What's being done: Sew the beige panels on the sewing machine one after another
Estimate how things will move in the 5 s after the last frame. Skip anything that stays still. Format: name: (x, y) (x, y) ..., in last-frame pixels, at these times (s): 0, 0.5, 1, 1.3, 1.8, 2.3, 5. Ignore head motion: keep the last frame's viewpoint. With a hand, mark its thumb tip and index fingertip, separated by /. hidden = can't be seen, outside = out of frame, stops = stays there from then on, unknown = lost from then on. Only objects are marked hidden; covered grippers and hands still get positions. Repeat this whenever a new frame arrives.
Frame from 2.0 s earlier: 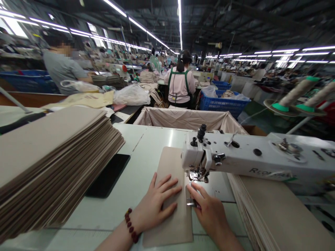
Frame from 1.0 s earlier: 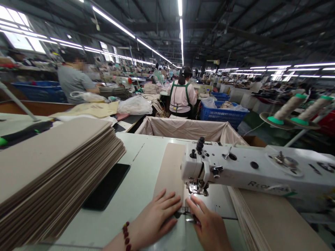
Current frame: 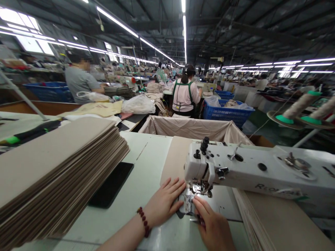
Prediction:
beige panel: (177, 162) (177, 162) (177, 160) (176, 160) (154, 204) (150, 240) (52, 156)
beige panel: (283, 224) (283, 224) (283, 224) (283, 224) (283, 224) (283, 224) outside
small metal thread snips: (197, 220) (197, 220) (198, 221) (199, 218) (203, 233) outside hidden
left hand: (184, 203)/(189, 185) (183, 201)/(189, 185) (184, 201)/(189, 186) (184, 202)/(187, 182) (162, 213)/(165, 195) outside outside/(170, 223)
right hand: (207, 222)/(192, 199) (206, 222)/(193, 200) (206, 222)/(193, 200) (205, 220)/(194, 201) (209, 238)/(196, 212) outside unknown

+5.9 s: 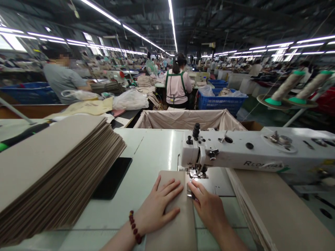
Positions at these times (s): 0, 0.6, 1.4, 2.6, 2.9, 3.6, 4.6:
beige panel: (172, 213) (172, 210) (171, 194) (171, 164) (171, 158) (172, 152) (171, 152)
left hand: (178, 209)/(185, 187) (177, 206)/(184, 187) (175, 205)/(183, 189) (177, 203)/(186, 190) (179, 192)/(186, 181) (181, 187)/(185, 171) (180, 187)/(184, 170)

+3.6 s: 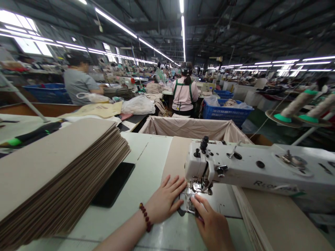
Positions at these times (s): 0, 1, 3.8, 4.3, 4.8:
beige panel: (177, 161) (175, 160) (49, 147) (56, 158) (51, 157)
beige panel: (283, 222) (283, 222) (283, 222) (224, 236) (166, 249)
small metal thread snips: (197, 215) (196, 213) hidden hidden outside
left hand: (184, 201)/(189, 183) (183, 201)/(188, 182) outside (14, 134)/outside outside/(179, 228)

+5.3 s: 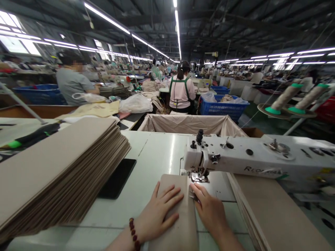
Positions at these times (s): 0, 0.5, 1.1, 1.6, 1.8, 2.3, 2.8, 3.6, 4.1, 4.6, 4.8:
beige panel: (174, 218) (175, 216) (173, 209) (173, 200) (173, 195) (175, 180) (175, 168) (177, 155) (177, 155) stops
left hand: (176, 214)/(185, 196) (177, 211)/(185, 193) (177, 214)/(185, 196) (177, 213)/(185, 196) (177, 213)/(186, 197) (177, 217)/(186, 199) (179, 210)/(188, 192) (185, 190)/(189, 175) (184, 190)/(189, 175) (184, 190)/(186, 172) (182, 184)/(183, 170)

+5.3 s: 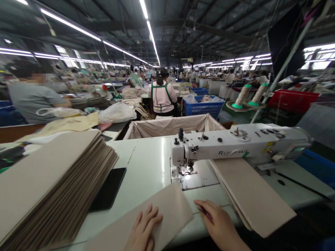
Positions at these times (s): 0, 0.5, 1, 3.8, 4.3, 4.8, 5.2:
beige panel: (144, 224) (156, 220) (163, 219) (69, 159) stops
beige panel: (249, 192) (249, 192) (249, 192) hidden hidden (158, 210) (158, 211)
small metal thread snips: (203, 211) (204, 216) (219, 231) hidden hidden hidden hidden
left hand: (148, 231)/(161, 214) (195, 236)/(201, 233) (202, 228)/(202, 235) (209, 193)/(217, 191) unknown
right hand: (203, 211)/(194, 202) (207, 221)/(196, 207) (218, 235)/(218, 237) unknown

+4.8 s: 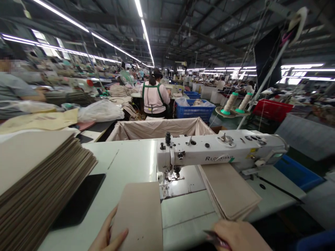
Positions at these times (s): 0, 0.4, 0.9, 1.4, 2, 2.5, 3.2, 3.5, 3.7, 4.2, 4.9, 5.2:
beige panel: (137, 224) (137, 226) (147, 219) (150, 217) (151, 215) (149, 208) (150, 196) (152, 186) (152, 180) (150, 170) (151, 161) (151, 161)
left hand: (127, 223)/(119, 203) (132, 233)/(143, 211) (151, 222)/(157, 198) (156, 218)/(161, 191) (156, 213)/(161, 191) (155, 213)/(161, 194) (155, 213)/(161, 194) (154, 217)/(161, 198) (153, 219)/(161, 200) (157, 204)/(163, 189) (158, 192)/(162, 177) unknown

